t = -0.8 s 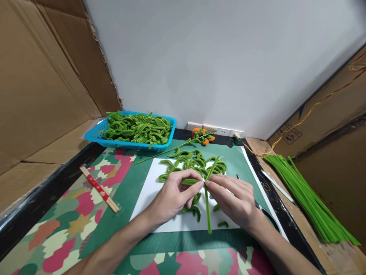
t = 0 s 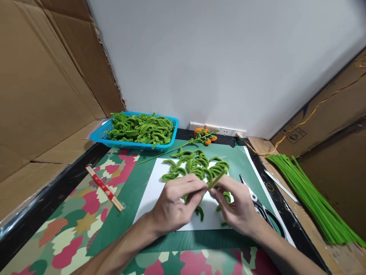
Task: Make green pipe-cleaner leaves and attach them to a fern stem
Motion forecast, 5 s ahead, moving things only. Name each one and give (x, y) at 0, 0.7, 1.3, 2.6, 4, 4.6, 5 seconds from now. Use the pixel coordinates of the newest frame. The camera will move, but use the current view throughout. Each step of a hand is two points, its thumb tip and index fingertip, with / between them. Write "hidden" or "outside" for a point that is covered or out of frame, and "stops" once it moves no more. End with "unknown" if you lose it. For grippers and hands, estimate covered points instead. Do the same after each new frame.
green pipe-cleaner leaf sprig: (208, 188) (208, 182) (214, 189) (209, 188) (204, 187) (203, 183) (205, 187)
left hand: (204, 190)/(211, 193) (211, 183)/(208, 185) (216, 188)/(209, 193) (210, 189)/(205, 204) (206, 179)/(199, 179) (206, 175)/(202, 177) (218, 189)/(212, 187)
right hand: (212, 190)/(210, 196) (223, 190)/(212, 187) (224, 201)/(211, 196) (210, 188)/(211, 195) (206, 194)/(207, 198) (207, 188)/(206, 180) (214, 179)/(210, 182)

